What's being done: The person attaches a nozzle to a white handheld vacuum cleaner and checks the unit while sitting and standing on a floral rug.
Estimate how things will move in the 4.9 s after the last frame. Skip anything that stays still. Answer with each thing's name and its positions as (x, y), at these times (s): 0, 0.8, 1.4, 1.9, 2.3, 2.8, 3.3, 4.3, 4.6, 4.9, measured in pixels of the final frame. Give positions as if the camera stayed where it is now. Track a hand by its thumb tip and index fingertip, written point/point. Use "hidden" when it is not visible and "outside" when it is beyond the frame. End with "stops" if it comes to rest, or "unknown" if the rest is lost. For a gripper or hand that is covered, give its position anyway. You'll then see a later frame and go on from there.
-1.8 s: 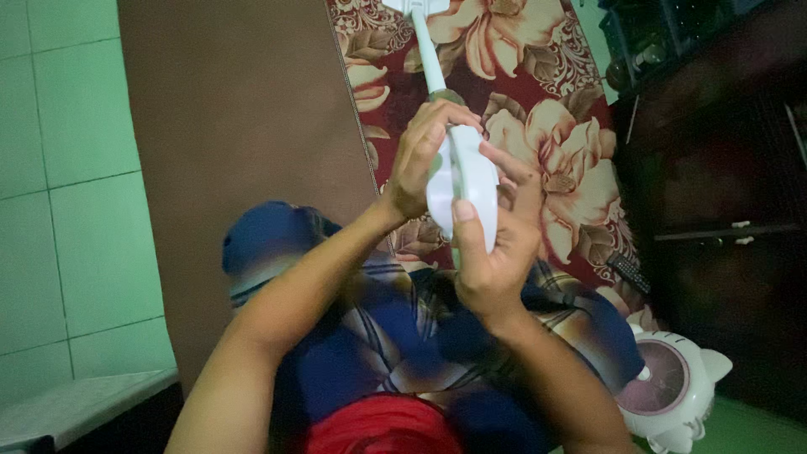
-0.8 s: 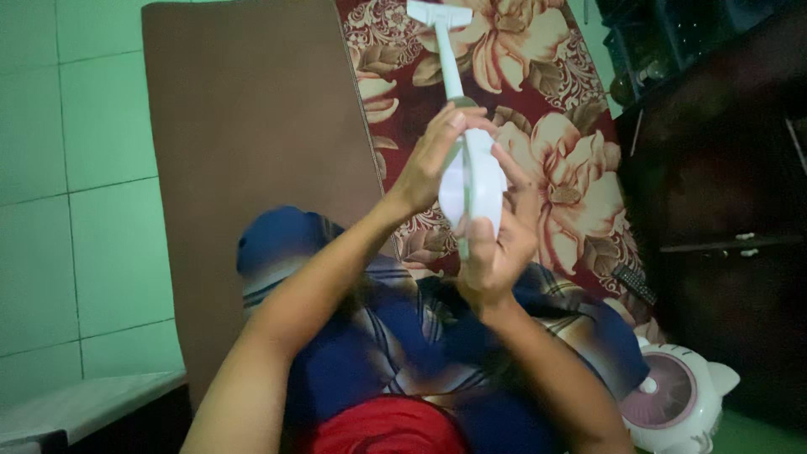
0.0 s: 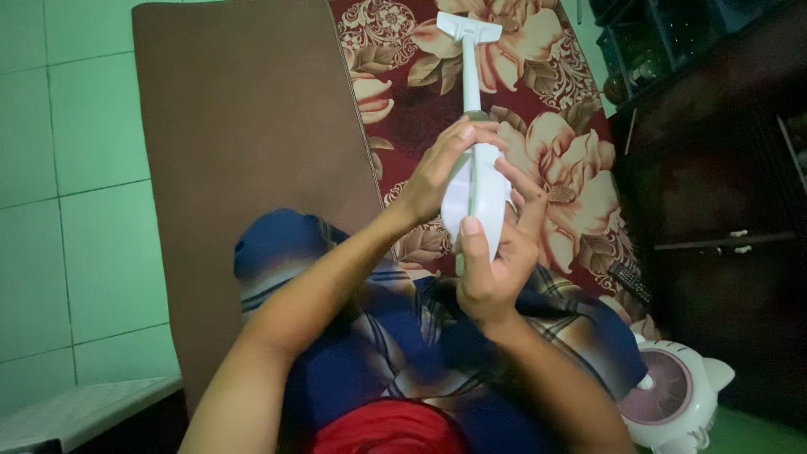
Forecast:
white handheld vacuum cleaner: (477, 117) (476, 109) (474, 111) (474, 103) (491, 60) (508, 32) (522, 8) outside outside outside
left hand: (461, 131)/(495, 145) (462, 137)/(483, 124) (457, 117)/(474, 114) (471, 109)/(479, 116) (499, 88)/(493, 82) (514, 72)/(476, 55) (518, 50)/(502, 35) outside outside outside
right hand: (468, 225)/(457, 212) (461, 195)/(455, 187) (453, 179)/(453, 166) (471, 166)/(464, 168) (476, 142)/(476, 137) (484, 132)/(481, 135) (489, 104)/(488, 104) outside outside outside

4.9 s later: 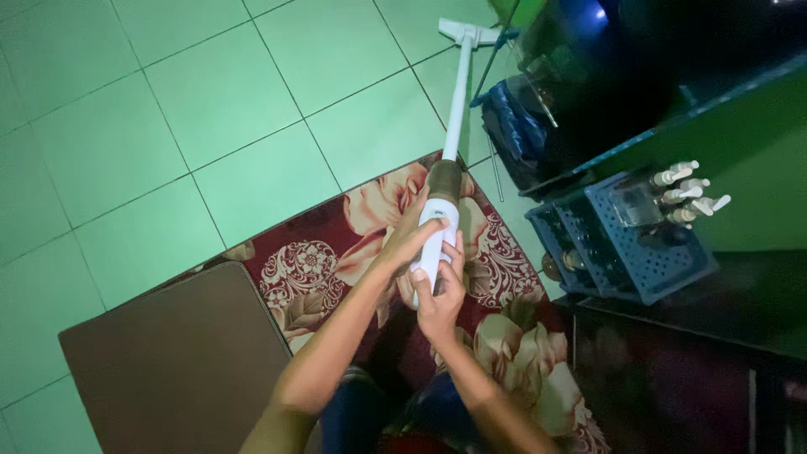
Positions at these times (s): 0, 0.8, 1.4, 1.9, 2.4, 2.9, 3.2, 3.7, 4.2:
white handheld vacuum cleaner: (445, 180) (435, 160) (433, 154) (441, 160) (436, 159) (441, 163) (444, 154) (444, 148) (439, 154)
left hand: (443, 222)/(432, 185) (432, 194)/(435, 172) (431, 181)/(416, 155) (441, 193)/(439, 164) (437, 189)/(434, 164) (439, 192)/(431, 169) (445, 183)/(442, 160) (446, 175)/(436, 149) (440, 186)/(437, 166)
right hand: (418, 271)/(421, 264) (405, 235)/(408, 227) (409, 224)/(403, 219) (425, 233)/(418, 236) (418, 230)/(412, 232) (427, 233)/(419, 234) (434, 223)/(431, 216) (438, 214)/(433, 207) (435, 222)/(429, 220)

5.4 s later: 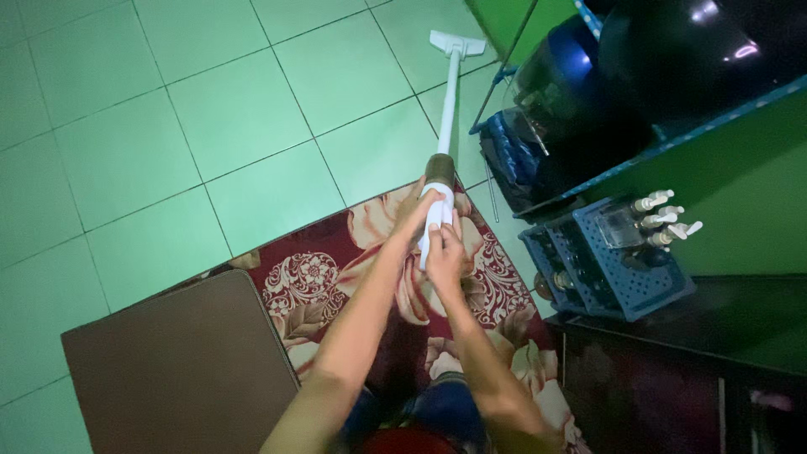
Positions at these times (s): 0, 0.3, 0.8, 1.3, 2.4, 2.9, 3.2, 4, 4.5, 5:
white handheld vacuum cleaner: (440, 170) (441, 175) (447, 166) (445, 161) (394, 168) (397, 158) (395, 152) (371, 143) (350, 126) (388, 121)
left hand: (439, 196)/(424, 176) (441, 202)/(435, 183) (450, 191)/(430, 172) (445, 187)/(427, 167) (399, 195)/(385, 175) (403, 184)/(387, 168) (400, 176)/(386, 161) (368, 169)/(368, 160) (342, 157)/(346, 150) (393, 155)/(375, 149)
right hand: (434, 229)/(430, 231) (437, 235)/(433, 235) (446, 225)/(440, 229) (441, 221)/(437, 227) (403, 228)/(401, 236) (405, 214)/(409, 233) (403, 204)/(408, 222) (379, 189)/(380, 199) (357, 172)/(367, 171) (387, 186)/(389, 190)

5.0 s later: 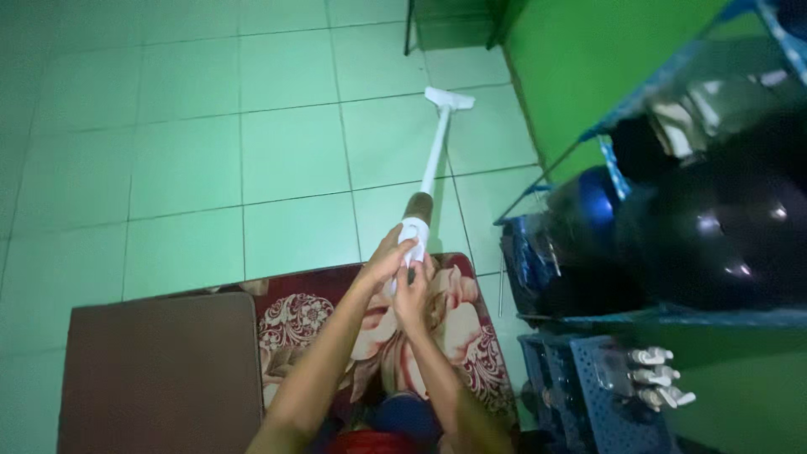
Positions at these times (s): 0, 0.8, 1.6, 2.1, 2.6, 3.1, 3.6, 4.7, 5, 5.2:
white handheld vacuum cleaner: (419, 208) (407, 174) (443, 151) (443, 124) (430, 104) (427, 110) (432, 86) (441, 88) stops
left hand: (415, 241)/(401, 227) (407, 207)/(404, 198) (431, 182)/(421, 174) (430, 156)/(419, 151) (421, 132)/(413, 132) (422, 140)/(412, 140) (423, 108)/(417, 112) (434, 113)/(429, 111) (434, 125)/(430, 122) (430, 122)/(428, 120)
right hand: (402, 266)/(403, 268) (404, 230)/(412, 227) (423, 213)/(426, 214) (424, 181)/(428, 186) (413, 157)/(416, 160) (414, 161)/(415, 165) (419, 133)/(423, 137) (437, 132)/(445, 129) (436, 141)/(435, 148) (431, 140)/(442, 140)

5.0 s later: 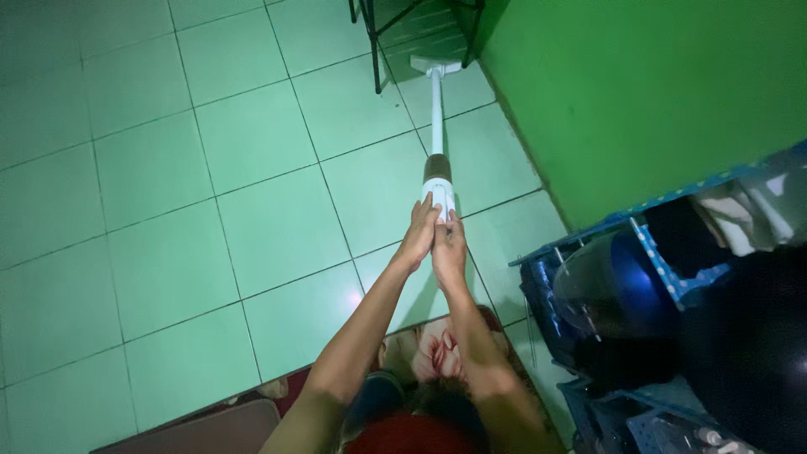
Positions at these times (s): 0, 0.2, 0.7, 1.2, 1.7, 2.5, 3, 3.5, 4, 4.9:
white handheld vacuum cleaner: (438, 168) (434, 161) (426, 141) (432, 122) (433, 104) (441, 139) (438, 137) (437, 120) (445, 133) (450, 207)
left hand: (436, 204)/(429, 190) (431, 200)/(425, 187) (409, 190)/(412, 176) (400, 190)/(408, 175) (405, 190)/(415, 176) (435, 167)/(431, 157) (432, 165)/(430, 159) (420, 158)/(413, 150) (430, 166)/(424, 158) (463, 231)/(458, 219)
right hand: (441, 218)/(439, 218) (435, 216)/(444, 206) (426, 191)/(437, 187) (435, 166)/(445, 162) (434, 138)/(444, 136) (443, 182)/(442, 185) (441, 181)/(439, 183) (436, 161)/(436, 157) (450, 178)/(448, 182) (476, 280)/(476, 264)

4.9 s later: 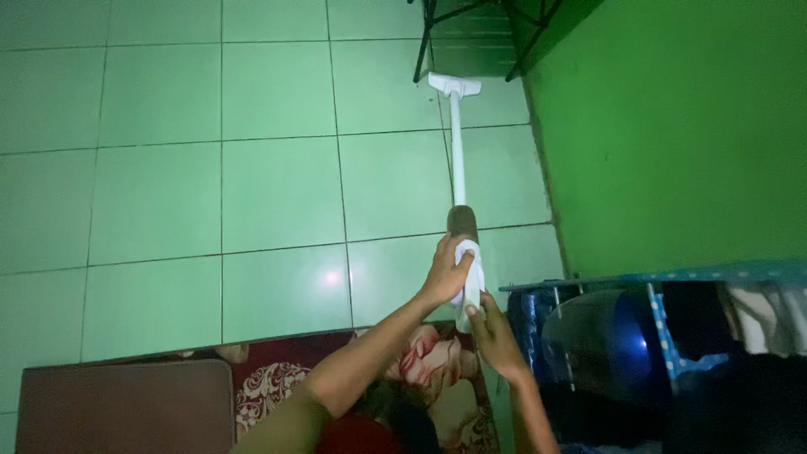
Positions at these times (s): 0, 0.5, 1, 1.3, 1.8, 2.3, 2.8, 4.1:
white handheld vacuum cleaner: (463, 223) (452, 188) (446, 148) (444, 147) (445, 187) (452, 213) (451, 192) (459, 197)
left hand: (469, 250)/(465, 236) (453, 213)/(455, 203) (440, 197)/(428, 188) (434, 193)/(424, 187) (443, 211)/(436, 203) (460, 231)/(451, 221) (451, 223)/(442, 212) (453, 228)/(445, 218)
right hand: (471, 304)/(474, 287) (455, 256)/(452, 255) (451, 206)/(449, 204) (443, 203)/(445, 197) (443, 255)/(448, 242) (450, 286)/(454, 273) (450, 258)/(455, 248) (456, 256)/(462, 256)

